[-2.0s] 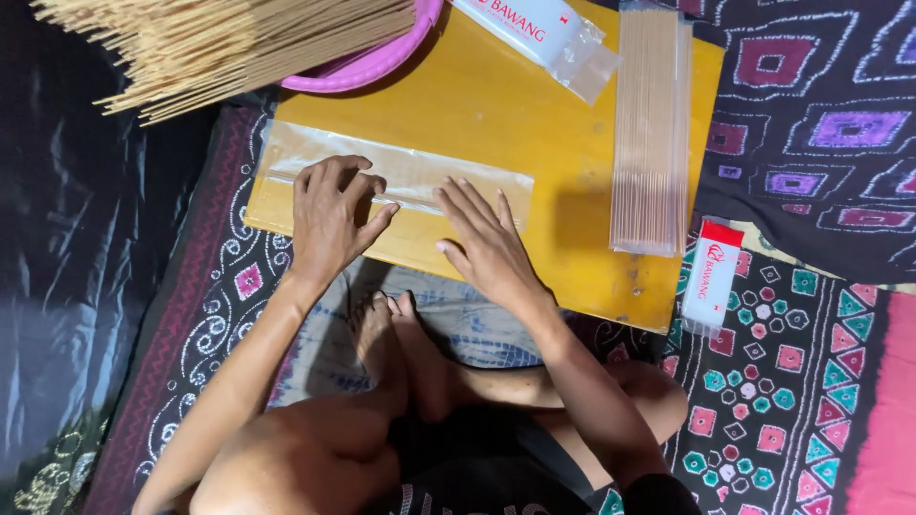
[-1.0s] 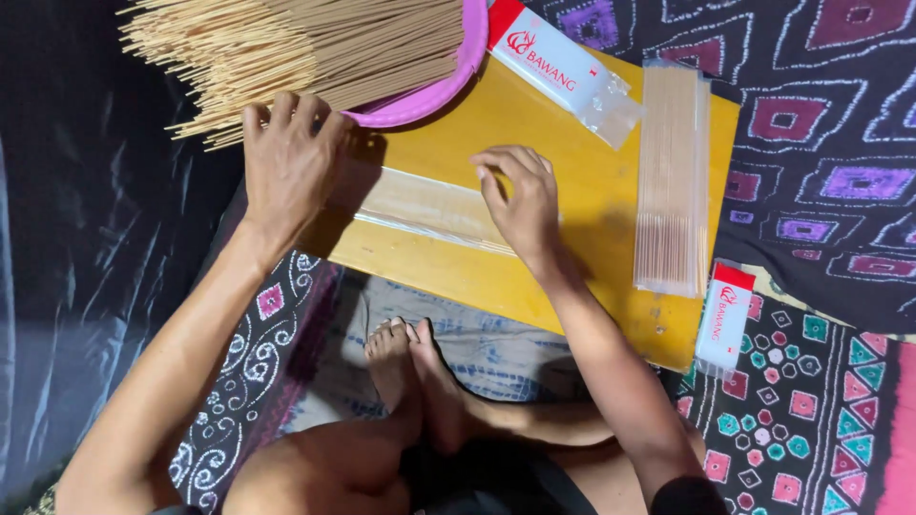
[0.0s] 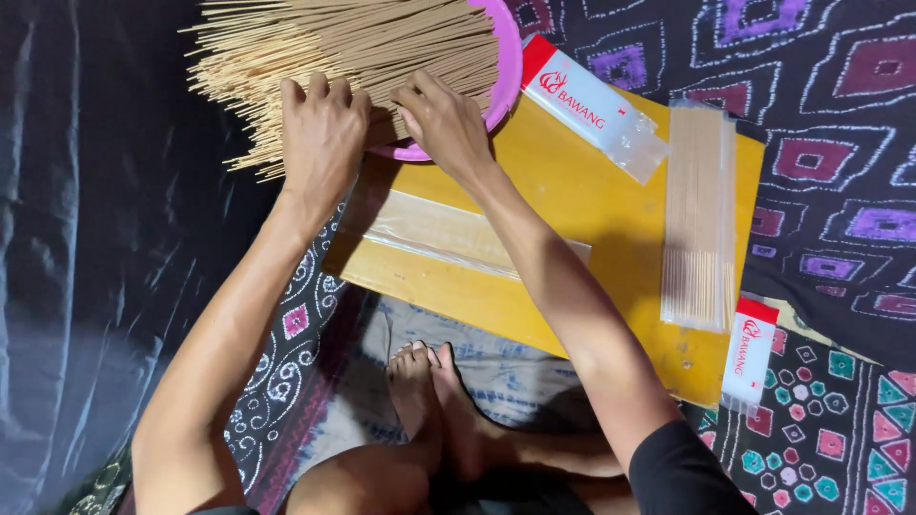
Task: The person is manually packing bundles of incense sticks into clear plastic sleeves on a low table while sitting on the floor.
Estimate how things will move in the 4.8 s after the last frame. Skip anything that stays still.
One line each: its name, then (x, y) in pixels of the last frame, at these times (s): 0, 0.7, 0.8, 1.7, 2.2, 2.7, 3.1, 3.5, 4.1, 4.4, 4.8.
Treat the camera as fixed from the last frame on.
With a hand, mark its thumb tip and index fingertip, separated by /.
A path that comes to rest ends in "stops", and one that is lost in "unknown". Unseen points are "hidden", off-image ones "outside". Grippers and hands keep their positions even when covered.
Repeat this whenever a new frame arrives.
clear plastic sleeve: (461, 237) (461, 237) (461, 237) (455, 244) (444, 238) (444, 240) (443, 240) (444, 242) (443, 248) stops
incense stick: hidden (423, 33) (525, 112) (645, 287) (707, 313) (719, 317) (715, 313) (671, 313) (611, 314) (569, 307) (545, 303)
left hand: (348, 112)/(348, 112) (353, 30)/outside (500, 143)/(510, 103) (580, 281)/(589, 266) (562, 281)/(568, 259) (570, 276)/(568, 272) (571, 280)/(568, 274) (572, 278)/(570, 270) (488, 277)/(492, 272) (481, 293)/(494, 288) (481, 292)/(490, 288)
right hand: (409, 110)/(399, 95) (528, 47)/(541, 30) (625, 93)/(638, 72) (627, 283)/(622, 278) (668, 308)/(660, 300) (678, 311)/(674, 302) (672, 308)/(668, 298) (637, 311)/(626, 300) (632, 328)/(627, 318) (607, 325)/(604, 316) (615, 330)/(610, 321)

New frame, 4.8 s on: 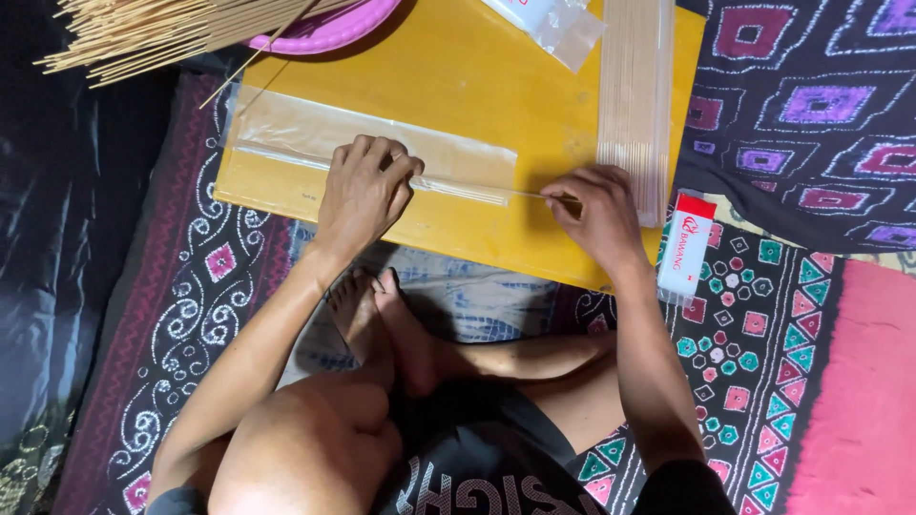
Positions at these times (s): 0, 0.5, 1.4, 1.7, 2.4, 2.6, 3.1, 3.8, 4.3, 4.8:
incense stick: (479, 186) (459, 184) (419, 180) (410, 177) (423, 180) (411, 177) (416, 179) (383, 172) hidden hidden
left hand: (406, 176)/(416, 171) (407, 176)/(417, 174) (405, 176)/(416, 174) (405, 176)/(416, 173) (406, 175)/(416, 174) (407, 175)/(416, 174) (407, 174)/(418, 174) (403, 176)/(415, 176) (402, 174)/(411, 174) (312, 149)/(312, 146)
right hand: (553, 205)/(546, 196) (555, 209)/(550, 201) (537, 203)/(533, 201) (531, 204)/(529, 203) (553, 208)/(550, 203) (542, 204)/(542, 205) (548, 201)/(550, 208) (510, 200)/(509, 199) (480, 204)/(474, 176) (437, 243)/(441, 177)

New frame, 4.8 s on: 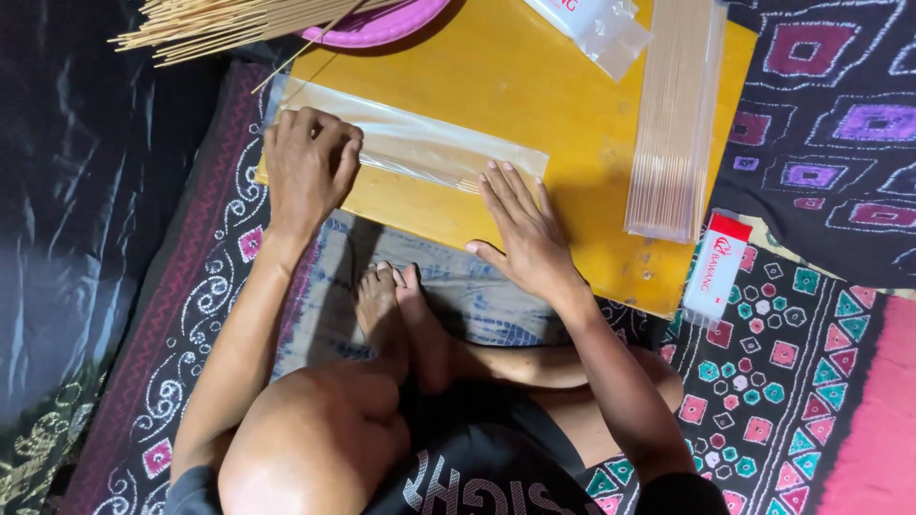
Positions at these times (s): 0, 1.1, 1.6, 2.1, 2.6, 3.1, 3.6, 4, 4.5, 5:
clear plastic sleeve: (406, 143) (406, 120) (406, 120) (403, 116) (406, 123) (404, 121) (403, 121) (402, 121) (401, 123) (405, 128)
incense stick: (335, 21) outside (538, 33) (665, 174) (692, 176) (689, 179) (686, 178) (685, 182) (649, 178) (577, 180)
left hand: (358, 143)/(358, 140) (325, 39)/(322, 27) (455, 74)/(457, 58) (503, 147)/(499, 118) (507, 147)/(509, 112) (501, 143)/(508, 113) (502, 145)/(509, 115) (501, 143)/(508, 114) (505, 145)/(511, 122) (446, 179)/(449, 142)
right hand: (470, 245)/(480, 180) outside outside (667, 179)/(656, 162) (674, 180)/(668, 168) (670, 184)/(664, 173) (668, 183)/(659, 172) (669, 189)/(658, 179) (632, 185)/(626, 177) (576, 190)/(565, 178)

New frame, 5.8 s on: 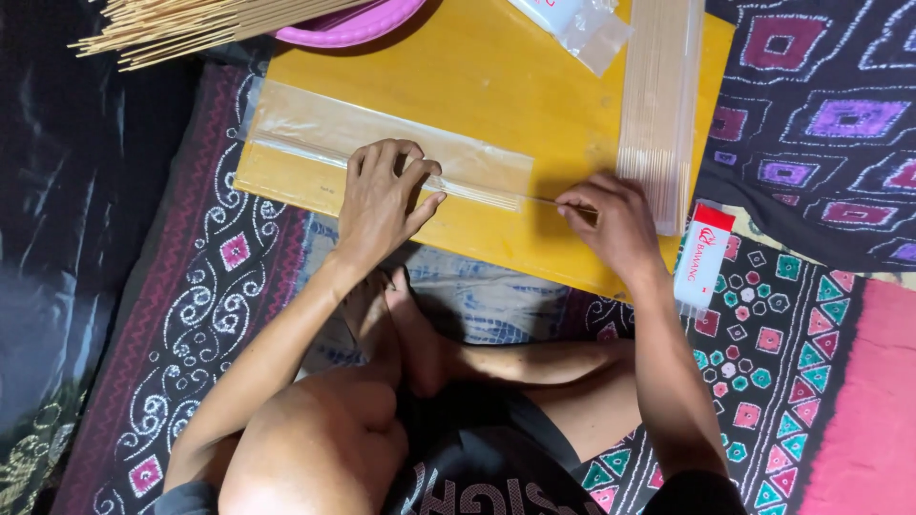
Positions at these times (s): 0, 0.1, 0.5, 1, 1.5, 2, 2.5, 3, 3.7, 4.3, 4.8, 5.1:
incense stick: (494, 190) (477, 187) (465, 185) (434, 181) (415, 175) (412, 176) (405, 173) hidden hidden hidden hidden hidden
left hand: (444, 196)/(435, 173) (444, 196)/(435, 174) (446, 196)/(436, 175) (446, 196)/(436, 176) (446, 195)/(435, 176) (447, 195)/(436, 177) (447, 195)/(436, 176) (446, 233)/(436, 175) (382, 184)/(327, 127) (381, 148)/(348, 129) (341, 131)/(322, 118) (278, 36)/(274, 24)
right hand: (568, 213)/(563, 205) (558, 212)/(552, 204) (576, 217)/(575, 211) (556, 212)/(553, 206) (538, 208)/(540, 204) (539, 210)/(542, 208) (530, 206)/(532, 205) (494, 234)/(500, 189) (475, 245)/(486, 190) (408, 228)/(428, 156) (411, 198)/(416, 152) (404, 46)/(396, 34)

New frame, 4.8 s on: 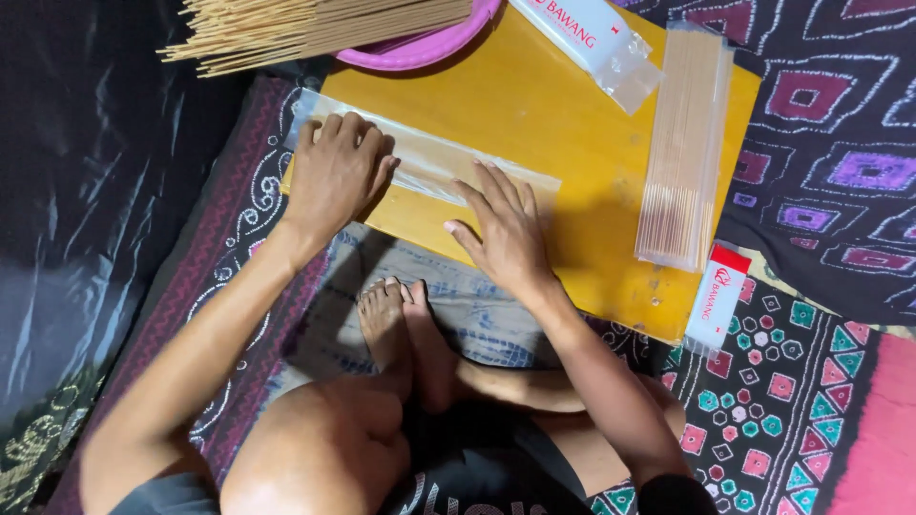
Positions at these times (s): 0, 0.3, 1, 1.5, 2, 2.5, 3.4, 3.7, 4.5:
incense stick: hidden hidden (347, 46) (585, 70) (725, 171) (647, 200) (706, 232) (699, 234) (685, 247)
left hand: (389, 154)/(371, 141) (342, 63)/(339, 52) (313, 17)/(315, 5) (525, 116)/(522, 62) (572, 193)/(574, 183) (531, 196)/(525, 190) (492, 206)/(511, 190) stops
right hand: (447, 223)/(456, 179) (458, 80)/(452, 69) (420, 21)/(422, 14) (589, 75)/(605, 61) (638, 190)/(648, 178) (596, 211)/(607, 194) (643, 245)/(638, 241) (641, 243)/(632, 240) (627, 235)/(621, 229)

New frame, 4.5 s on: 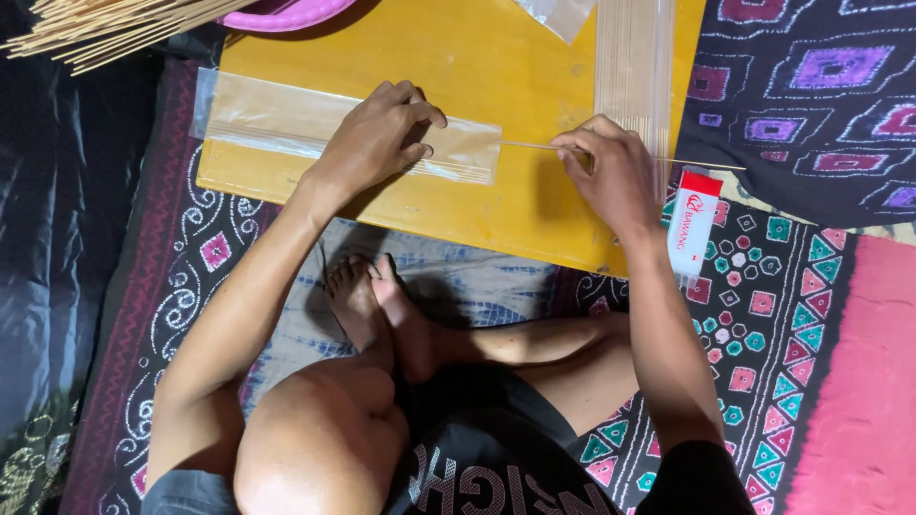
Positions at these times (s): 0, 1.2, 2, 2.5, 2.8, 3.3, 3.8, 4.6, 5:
incense stick: (623, 154) (475, 164) (436, 162) (401, 158) (407, 156) (378, 154) (369, 152) hidden hidden
left hand: (420, 150)/(436, 122) (383, 150)/(397, 151) (399, 159)/(395, 153) (399, 160)/(392, 152) (399, 158)/(391, 148) (397, 160)/(389, 149) (396, 158)/(388, 149) (371, 133)/(375, 116) (356, 136)/(299, 81)
right hand: (565, 154)/(557, 148) (537, 184)/(531, 167) (556, 187)/(551, 177) (525, 181)/(518, 172) (540, 180)/(533, 172) (512, 175)/(505, 167) (503, 173)/(494, 164) (469, 159)/(471, 128) (379, 230)/(400, 150)

